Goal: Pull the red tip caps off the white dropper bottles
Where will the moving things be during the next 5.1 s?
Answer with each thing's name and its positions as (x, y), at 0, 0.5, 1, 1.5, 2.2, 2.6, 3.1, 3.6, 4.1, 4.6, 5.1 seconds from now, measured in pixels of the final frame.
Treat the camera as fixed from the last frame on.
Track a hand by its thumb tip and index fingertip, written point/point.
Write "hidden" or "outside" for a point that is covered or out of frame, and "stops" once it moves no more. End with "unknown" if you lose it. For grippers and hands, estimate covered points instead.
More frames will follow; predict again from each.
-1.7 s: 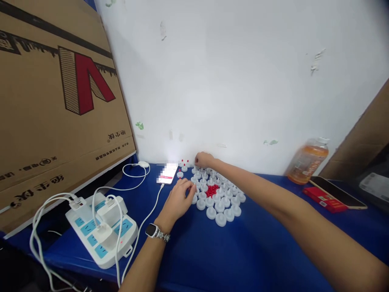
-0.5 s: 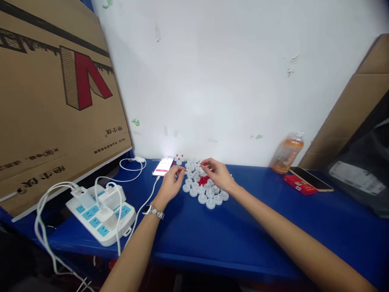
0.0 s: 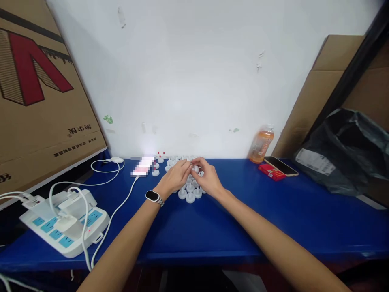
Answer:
white dropper top: (156, 173) (156, 173) (156, 173) (156, 173) (156, 173) (156, 173) (156, 173) (160, 168) (191, 168) (194, 166) (202, 166)
small red tip cap: (155, 167) (155, 167) (155, 167) (155, 167) (155, 167) (155, 167) (155, 167) (160, 164) (187, 164) hidden hidden
left hand: (191, 168)/(193, 172) (189, 163)/(188, 170) (178, 156)/(180, 168) (181, 166)/(184, 165) (164, 165)/(167, 169) (165, 166)/(166, 170) (148, 169)/(150, 169) (150, 164)/(151, 167) (185, 164)/(185, 172) (192, 162)/(190, 170) (182, 164)/(185, 167)
right hand: (193, 171)/(191, 164) (191, 167)/(188, 159) (196, 165)/(190, 160) (194, 169)/(191, 169) (172, 196)/(168, 201) (181, 191)/(179, 192) (169, 165)/(169, 165) (160, 167)/(159, 166) (190, 169)/(186, 167) (193, 167)/(191, 159) (201, 164)/(201, 164)

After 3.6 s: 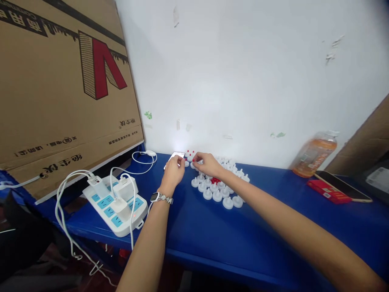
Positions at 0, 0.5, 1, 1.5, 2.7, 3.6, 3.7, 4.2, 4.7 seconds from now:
white dropper top: (193, 165) (234, 170) (238, 167) (242, 170) hidden hidden hidden hidden hidden
white dropper top: (187, 164) (187, 164) (187, 164) (187, 164) (187, 161) (245, 167) (243, 165) hidden hidden
small red tip cap: (193, 161) (229, 165) hidden hidden hidden hidden hidden hidden hidden
left hand: (185, 160)/(185, 163) (226, 164)/(225, 173) (234, 163)/(230, 172) (219, 164)/(220, 167) (179, 164)/(181, 167) (214, 151)/(213, 163) (219, 158)/(215, 166) (190, 156)/(193, 161) (183, 162)/(186, 167)
right hand: (194, 164)/(193, 163) (232, 171)/(227, 168) (236, 169)/(234, 160) (242, 167)/(240, 167) (187, 160)/(188, 160) (242, 167)/(237, 163) (241, 167)/(240, 163) (219, 158)/(217, 159) (193, 163)/(194, 163)

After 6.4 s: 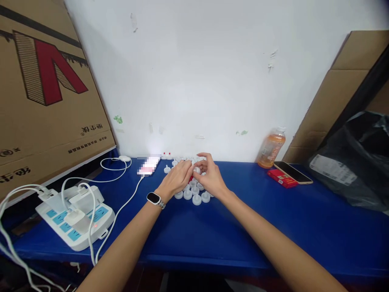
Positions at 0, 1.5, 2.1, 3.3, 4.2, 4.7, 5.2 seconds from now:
white dropper top: (170, 157) (167, 158) (170, 151) (211, 162) hidden hidden hidden
white dropper top: (164, 157) (164, 157) (164, 157) (164, 157) (164, 157) (163, 157) (180, 163)
small red tip cap: (164, 153) (164, 153) (164, 153) (164, 153) (164, 153) (171, 156) (181, 160)
left hand: (192, 167)/(191, 173) (157, 164)/(160, 170) (159, 163)/(161, 168) (188, 163)/(186, 168) (158, 164)/(162, 168) (158, 164)/(162, 169) (175, 165)/(177, 166)
right hand: (194, 171)/(195, 157) (165, 159)/(168, 161) (170, 150)/(172, 150) (210, 161)/(210, 158) (169, 160)/(170, 161) (162, 156)/(165, 152) (178, 162)/(176, 163)

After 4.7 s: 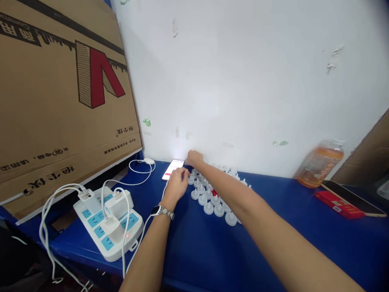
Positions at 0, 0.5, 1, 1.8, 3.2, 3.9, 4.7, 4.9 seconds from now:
white dropper top: (188, 161) (213, 173) (239, 177) hidden hidden hidden hidden hidden
small red tip cap: (197, 162) (210, 168) hidden hidden hidden hidden hidden hidden
left hand: (187, 170)/(190, 176) (210, 175)/(211, 176) (215, 164)/(215, 177) (231, 189)/(226, 192) (222, 205)/(223, 192) (209, 177)/(209, 180) stops
right hand: (187, 160)/(190, 156) (213, 172)/(209, 172) (239, 177)/(234, 173) (244, 196)/(240, 198) (239, 212)/(235, 190) (217, 176)/(216, 174) (215, 181)/(214, 179) (214, 178)/(215, 176)

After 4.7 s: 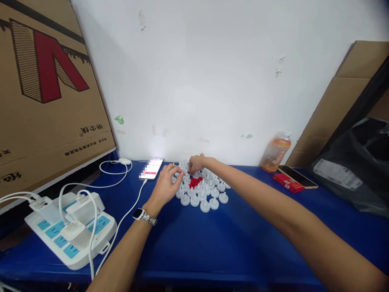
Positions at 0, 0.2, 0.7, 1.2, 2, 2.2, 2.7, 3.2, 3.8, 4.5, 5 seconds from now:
white dropper top: hidden hidden hidden hidden hidden hidden hidden hidden (195, 203) (195, 203) (186, 200)
left hand: (183, 173)/(184, 176) (183, 172)/(184, 176) (185, 170)/(186, 170) (191, 168)/(191, 171) (185, 174)/(184, 176) (186, 177)/(184, 180) (188, 182)/(186, 183) (188, 181)/(187, 183) (198, 194)/(192, 194) (192, 191)/(187, 194) (191, 197)/(187, 194)
right hand: (192, 176)/(192, 174) (190, 173)/(192, 172) (198, 171)/(199, 172) (194, 172)/(194, 172) (202, 170)/(202, 172) (201, 171)/(200, 173) (209, 175)/(208, 177) (208, 173)/(206, 172) (211, 195)/(212, 196) (198, 185)/(200, 185) (203, 185)/(204, 186)

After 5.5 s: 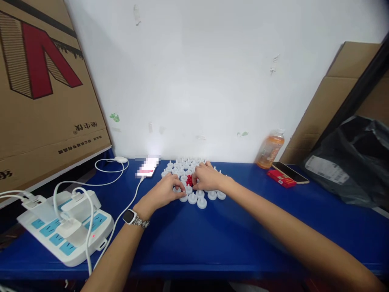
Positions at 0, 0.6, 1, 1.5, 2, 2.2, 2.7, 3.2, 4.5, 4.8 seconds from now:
white dropper top: (183, 196) (189, 181) (195, 187) (193, 191) (194, 190) (201, 183) (218, 158) (212, 161) hidden hidden
left hand: (189, 194)/(185, 194) (190, 175)/(192, 178) (200, 184)/(195, 190) (194, 196)/(198, 180) (195, 194)/(196, 178) (201, 188)/(200, 172) (201, 173)/(200, 176) (199, 175)/(196, 178) (193, 179)/(190, 181) (200, 181)/(196, 182)
right hand: (195, 187)/(196, 187) (203, 178)/(202, 180) (200, 177)/(203, 179) (195, 182)/(198, 185) (193, 182)/(197, 186) (199, 181)/(201, 183) (219, 157)/(217, 158) (208, 163)/(210, 163) (196, 179)/(196, 181) (202, 171)/(201, 171)

